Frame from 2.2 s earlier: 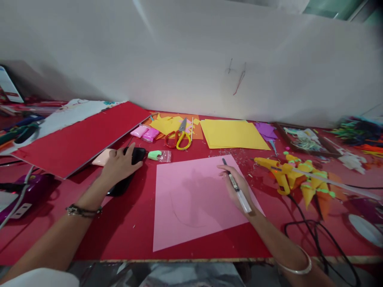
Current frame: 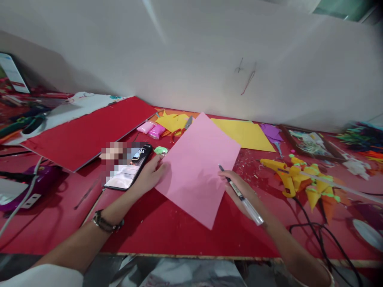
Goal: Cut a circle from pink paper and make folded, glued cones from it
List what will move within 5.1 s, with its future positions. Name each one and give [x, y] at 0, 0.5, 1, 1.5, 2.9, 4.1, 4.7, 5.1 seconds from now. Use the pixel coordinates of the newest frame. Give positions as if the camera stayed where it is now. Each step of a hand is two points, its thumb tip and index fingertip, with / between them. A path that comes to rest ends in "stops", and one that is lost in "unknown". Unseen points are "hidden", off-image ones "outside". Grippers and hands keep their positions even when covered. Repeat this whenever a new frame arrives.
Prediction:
pink paper sheet: [198, 166] [199, 187] stops
black pen with translucent cap: [241, 196] [215, 182] [201, 178] [209, 162] [202, 181] [201, 181] [205, 188] [210, 188]
left hand: [169, 162]/[169, 164] [171, 169]/[168, 172] [171, 170]/[166, 173] [169, 170]/[165, 174] stops
right hand: [225, 185]/[218, 175] [202, 184]/[199, 183] [191, 185]/[189, 185] [197, 161]/[198, 163] [193, 188]/[191, 189] [189, 180]/[185, 186] [193, 191]/[194, 201] [200, 191]/[210, 201]

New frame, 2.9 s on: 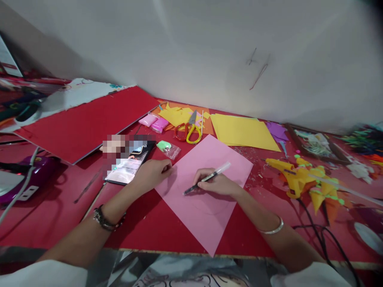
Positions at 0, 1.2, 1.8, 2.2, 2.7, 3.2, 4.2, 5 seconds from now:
black pen with translucent cap: [208, 179] [206, 179] [210, 187] [216, 186] [221, 185] [255, 219] [259, 231] [270, 197]
left hand: [174, 168]/[167, 173] [174, 168]/[167, 172] [175, 167]/[168, 172] [174, 168]/[168, 171] [174, 168]/[168, 171] [167, 175]/[164, 171] [188, 228]/[201, 226] [188, 227]/[201, 226]
right hand: [198, 186]/[196, 186] [194, 177]/[189, 184] [198, 189]/[199, 199] [205, 189]/[214, 199] [210, 184]/[209, 195] [224, 205]/[227, 206] [224, 216]/[232, 226] [240, 188]/[246, 196]

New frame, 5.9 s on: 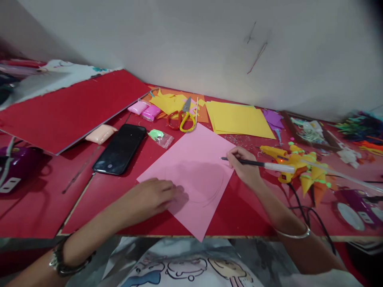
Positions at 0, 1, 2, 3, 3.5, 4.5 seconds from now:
pink paper sheet: [191, 174] [191, 174] [191, 174] [199, 174] [212, 182] [219, 190]
black pen with translucent cap: [258, 163] [192, 169] [215, 146] [247, 193] [248, 194] [283, 197]
left hand: [170, 198]/[183, 193] [150, 181]/[158, 170] [149, 181]/[159, 171] [168, 178]/[162, 162] [176, 193]/[178, 183] [176, 198]/[179, 178]
right hand: [226, 154]/[229, 160] [174, 173]/[180, 176] [201, 139]/[203, 146] [239, 178]/[234, 172] [240, 184]/[240, 176] [258, 173]/[266, 179]

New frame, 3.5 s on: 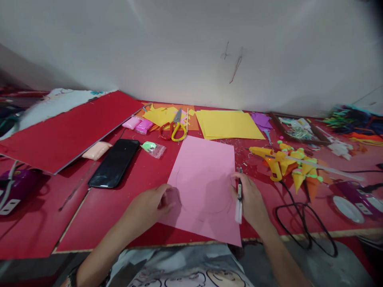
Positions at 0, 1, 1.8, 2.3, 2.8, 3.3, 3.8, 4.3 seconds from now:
pink paper sheet: [203, 187] [208, 193] [201, 183] stops
black pen with translucent cap: [239, 195] [268, 194] [210, 168] [204, 170] [205, 167] stops
left hand: [169, 201]/[171, 191] [167, 205]/[170, 185] [176, 196]/[177, 160] [176, 196]/[177, 160] [175, 198]/[174, 163] [176, 193]/[174, 162] [175, 185]/[175, 160] [175, 187]/[174, 160]
right hand: [231, 186]/[231, 178] [243, 173]/[252, 178] [192, 167]/[189, 167] [187, 173]/[192, 176] [188, 168]/[193, 173] [188, 167]/[190, 172] [189, 169]/[189, 173] [187, 165]/[192, 172]

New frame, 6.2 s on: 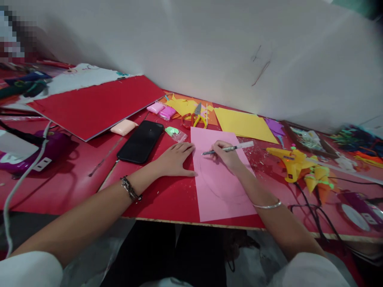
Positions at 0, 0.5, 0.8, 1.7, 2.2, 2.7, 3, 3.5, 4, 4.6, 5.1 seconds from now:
pink paper sheet: [220, 171] [220, 171] [220, 171] [220, 171] [220, 171] [220, 171] [223, 174] [214, 181] [221, 186] [202, 175] [210, 175]
black pen with translucent cap: [227, 149] [230, 163] [230, 164] [236, 172] [238, 173] [249, 172] [261, 180] [257, 199] [256, 192] [246, 196] [244, 188]
left hand: [197, 175]/[196, 147] [197, 175]/[196, 147] [197, 175]/[196, 147] [198, 175]/[196, 147] [197, 175]/[196, 147] [198, 175]/[195, 147] [199, 180]/[194, 151] [200, 212]/[192, 180] [182, 193]/[189, 161] [185, 208]/[170, 176] [198, 201]/[191, 176]
right hand: [212, 145]/[213, 152] [212, 164]/[215, 171] [212, 164]/[214, 170] [219, 170]/[220, 181] [221, 173]/[223, 185] [234, 165]/[228, 177] [235, 175]/[231, 171] [249, 192]/[250, 182] [249, 185]/[243, 176] [240, 188]/[242, 174] [236, 184]/[236, 168]

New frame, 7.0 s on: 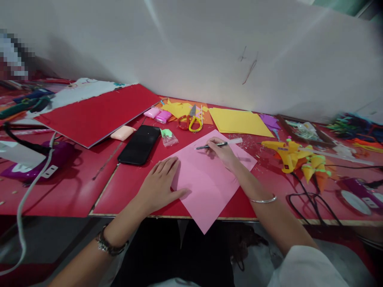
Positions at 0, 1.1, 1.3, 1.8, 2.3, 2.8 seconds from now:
black pen with translucent cap: [218, 145] [219, 146] [216, 148] [217, 149] [212, 152] [214, 149]
right hand: [207, 143]/[208, 147] [208, 146]/[204, 147] [205, 146]/[200, 149] [207, 148]/[202, 154] [203, 151]/[199, 158] [204, 147]/[198, 150]

